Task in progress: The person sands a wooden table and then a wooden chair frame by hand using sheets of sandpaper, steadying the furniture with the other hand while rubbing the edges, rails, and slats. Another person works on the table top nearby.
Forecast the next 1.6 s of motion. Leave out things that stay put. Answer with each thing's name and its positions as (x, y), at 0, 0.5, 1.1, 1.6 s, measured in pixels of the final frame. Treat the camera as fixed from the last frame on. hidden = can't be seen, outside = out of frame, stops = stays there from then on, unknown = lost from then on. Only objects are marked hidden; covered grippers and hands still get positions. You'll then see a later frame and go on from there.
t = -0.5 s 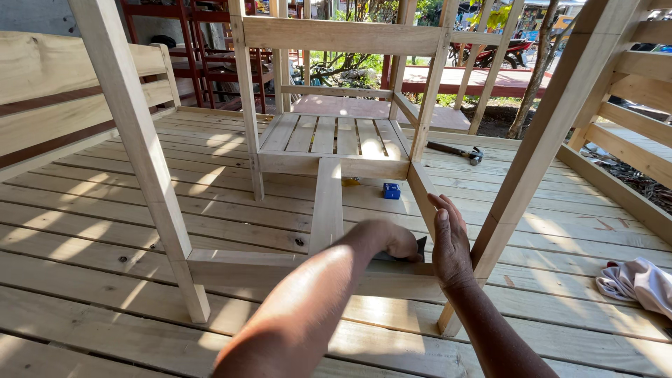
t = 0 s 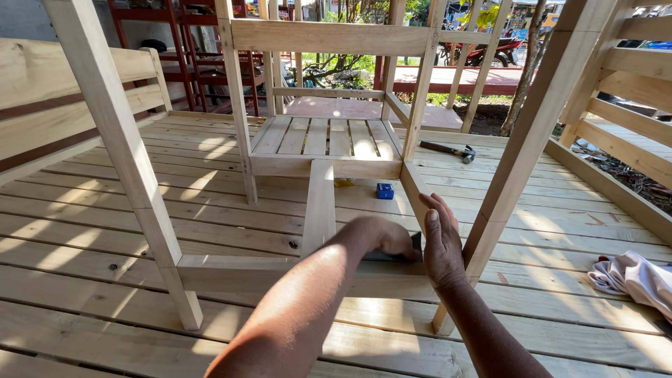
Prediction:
dark sandpaper sheet: (404, 253) (388, 247) (404, 250) (397, 254)

